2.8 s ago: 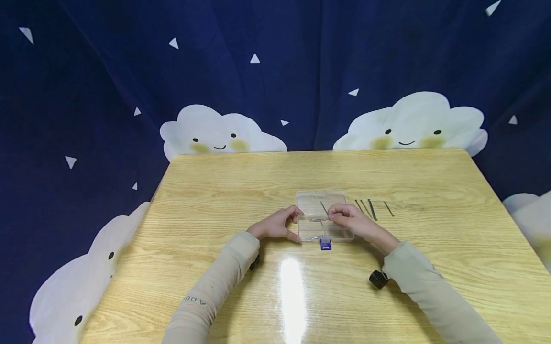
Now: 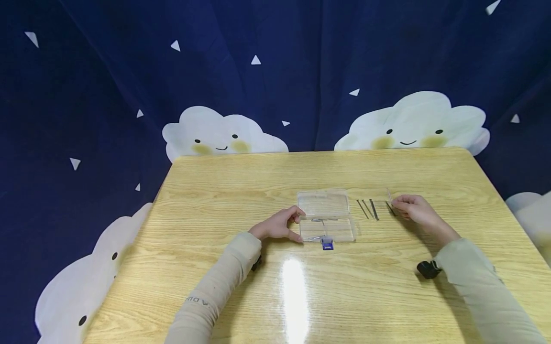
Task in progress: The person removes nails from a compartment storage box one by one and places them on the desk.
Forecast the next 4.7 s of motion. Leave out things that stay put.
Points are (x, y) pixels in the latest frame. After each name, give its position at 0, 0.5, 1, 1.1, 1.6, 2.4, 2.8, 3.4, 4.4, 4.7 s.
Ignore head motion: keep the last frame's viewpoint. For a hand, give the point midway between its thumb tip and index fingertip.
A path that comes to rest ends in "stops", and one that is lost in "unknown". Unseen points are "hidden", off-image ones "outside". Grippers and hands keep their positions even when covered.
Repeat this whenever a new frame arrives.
thin metal nail: (390, 194) (395, 203) (392, 206) stops
right hand: (394, 203) (400, 210) (405, 212) (404, 213) (399, 209) (380, 210) (367, 212) (344, 218) (328, 228) (327, 229)

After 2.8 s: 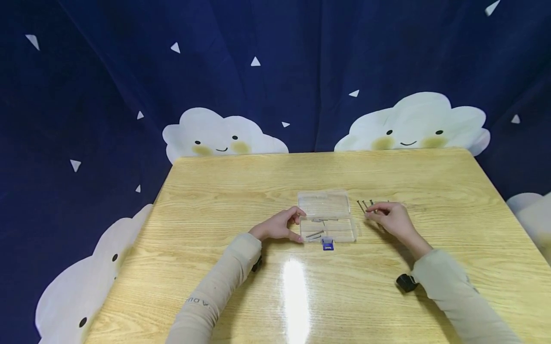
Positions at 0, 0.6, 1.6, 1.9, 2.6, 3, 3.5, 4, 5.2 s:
right hand: (367, 213) (344, 219) (328, 229) (327, 230) (323, 233) (323, 234) (324, 233) (324, 235) (326, 238)

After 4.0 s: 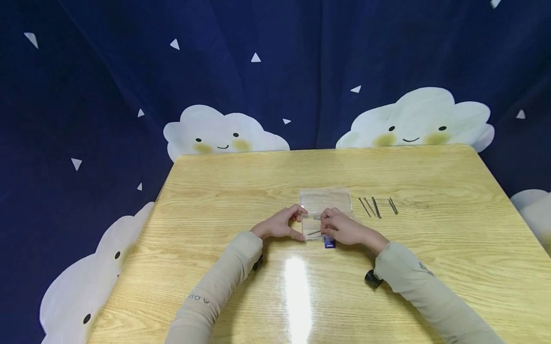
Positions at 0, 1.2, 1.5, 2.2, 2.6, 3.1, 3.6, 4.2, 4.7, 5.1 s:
thin metal nail: (316, 234) (317, 235) (319, 231) (321, 228) (324, 225) (331, 220) (343, 213) (356, 202) (370, 200) (383, 199)
right hand: (325, 232) (327, 236) (328, 234) (332, 230) (334, 229) (341, 224) (352, 216) (364, 207) (378, 204) (392, 201)

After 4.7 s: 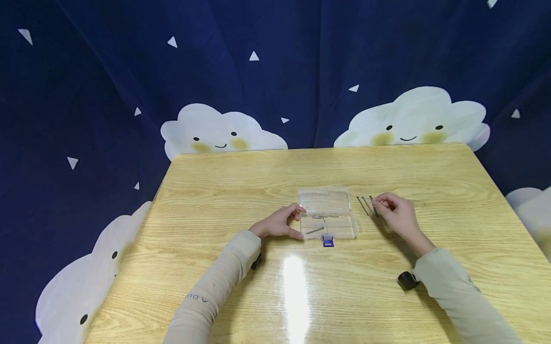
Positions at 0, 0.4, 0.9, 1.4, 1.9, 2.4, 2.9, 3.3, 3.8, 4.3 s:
thin metal nail: (368, 199) (381, 197) (392, 196) (397, 196) (395, 199) stops
right hand: (376, 203) (390, 200) (399, 200) (406, 201) (405, 204) (403, 205) (398, 204) (387, 205) (367, 211) (351, 218)

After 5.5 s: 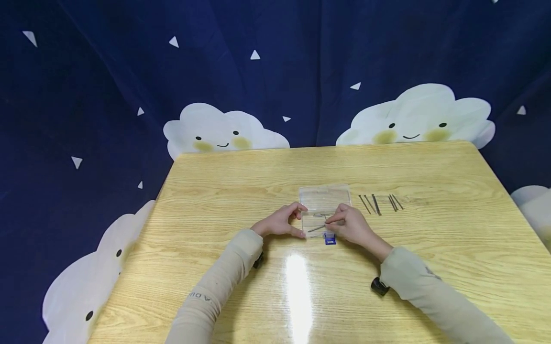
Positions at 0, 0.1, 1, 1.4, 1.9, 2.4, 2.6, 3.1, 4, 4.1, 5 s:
thin metal nail: (317, 228) (317, 228) (315, 231) (315, 232) (313, 230) (309, 228) (309, 228) (309, 229) (313, 220) (313, 220) (338, 220)
right hand: (328, 226) (328, 226) (325, 230) (324, 236) (322, 238) (317, 232) (317, 231) (318, 231) (323, 224) (324, 225) (349, 227)

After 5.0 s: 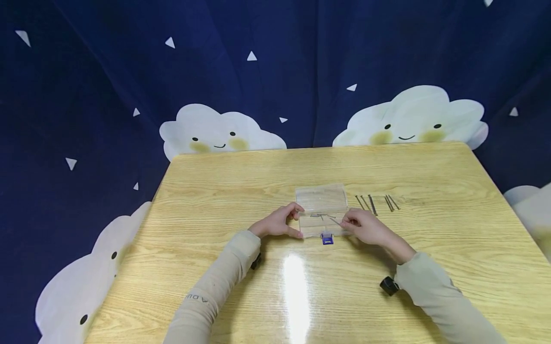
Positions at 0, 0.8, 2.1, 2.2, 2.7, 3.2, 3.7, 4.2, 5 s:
thin metal nail: (335, 221) (367, 214) (396, 197) (396, 198) (393, 203) stops
right hand: (346, 227) (377, 219) (404, 203) (404, 204) (401, 204) (368, 209) (343, 217) (326, 223) (310, 233)

